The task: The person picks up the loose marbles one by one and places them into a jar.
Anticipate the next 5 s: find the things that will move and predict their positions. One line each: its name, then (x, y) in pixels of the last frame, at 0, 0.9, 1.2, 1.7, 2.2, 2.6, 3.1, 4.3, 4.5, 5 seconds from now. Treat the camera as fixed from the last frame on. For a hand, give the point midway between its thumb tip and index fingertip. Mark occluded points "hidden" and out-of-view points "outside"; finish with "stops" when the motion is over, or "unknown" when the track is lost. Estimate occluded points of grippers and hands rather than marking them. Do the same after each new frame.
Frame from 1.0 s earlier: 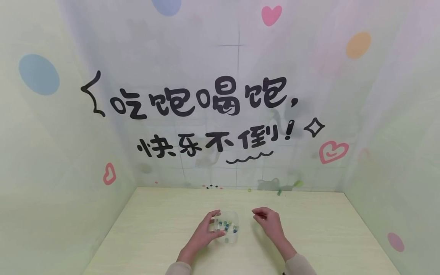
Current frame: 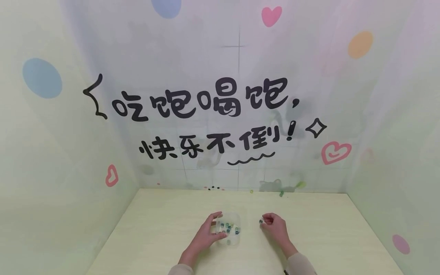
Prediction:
dark blue glass marble: (261, 222) (262, 222) (261, 222) (262, 223) (260, 221) (256, 219) (247, 218) hidden hidden hidden
right hand: (256, 220) (256, 221) (255, 221) (256, 222) (254, 220) (250, 219) (241, 218) (236, 216) (239, 216) (245, 215)

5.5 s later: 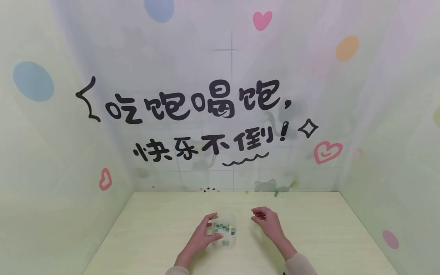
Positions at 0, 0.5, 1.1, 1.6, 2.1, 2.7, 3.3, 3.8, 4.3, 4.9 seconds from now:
right hand: (246, 214) (250, 214) (255, 214) (261, 209) (268, 202) (271, 193) (269, 190) (269, 190) (268, 193) (264, 193)

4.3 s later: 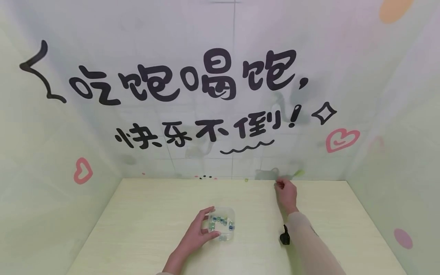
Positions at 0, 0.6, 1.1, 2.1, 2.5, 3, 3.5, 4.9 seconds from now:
green glass marble: hidden (272, 184) (270, 183) (258, 193) (254, 198) (246, 205) (238, 211) hidden
right hand: (270, 184) (266, 184) (264, 183) (252, 193) (248, 198) (240, 205) (231, 211) (235, 213)

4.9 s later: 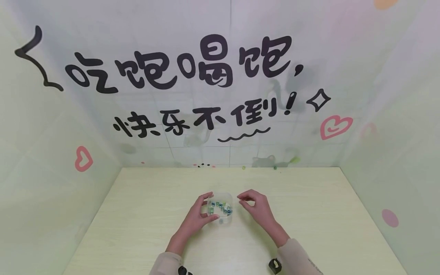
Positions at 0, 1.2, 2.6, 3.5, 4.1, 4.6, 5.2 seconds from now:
dark green glass marble: (275, 167) hidden (276, 169) (276, 175) (267, 180) (235, 199) hidden
right hand: (232, 199) (260, 170) (269, 169) (270, 175) (261, 179) (229, 199) (230, 192)

